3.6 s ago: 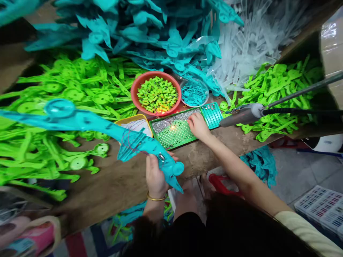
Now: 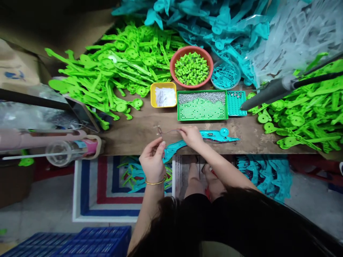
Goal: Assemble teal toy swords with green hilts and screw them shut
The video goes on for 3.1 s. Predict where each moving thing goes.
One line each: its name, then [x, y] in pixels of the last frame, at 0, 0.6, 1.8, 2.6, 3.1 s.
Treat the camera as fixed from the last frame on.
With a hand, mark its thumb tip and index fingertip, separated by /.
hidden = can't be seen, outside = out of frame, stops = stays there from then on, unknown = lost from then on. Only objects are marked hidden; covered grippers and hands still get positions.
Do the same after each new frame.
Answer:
thin wire with LED lights: [165, 132] [194, 136] [197, 132] [192, 122] [193, 117]
left hand: [165, 143]/[160, 138] [203, 142]/[199, 132] [201, 146]/[204, 147] [186, 151]/[188, 149] [192, 147]/[195, 145]
right hand: [179, 130]/[177, 130] [235, 152]/[242, 136] [212, 149]/[212, 148] [239, 122]/[239, 121] [205, 141]/[205, 141]

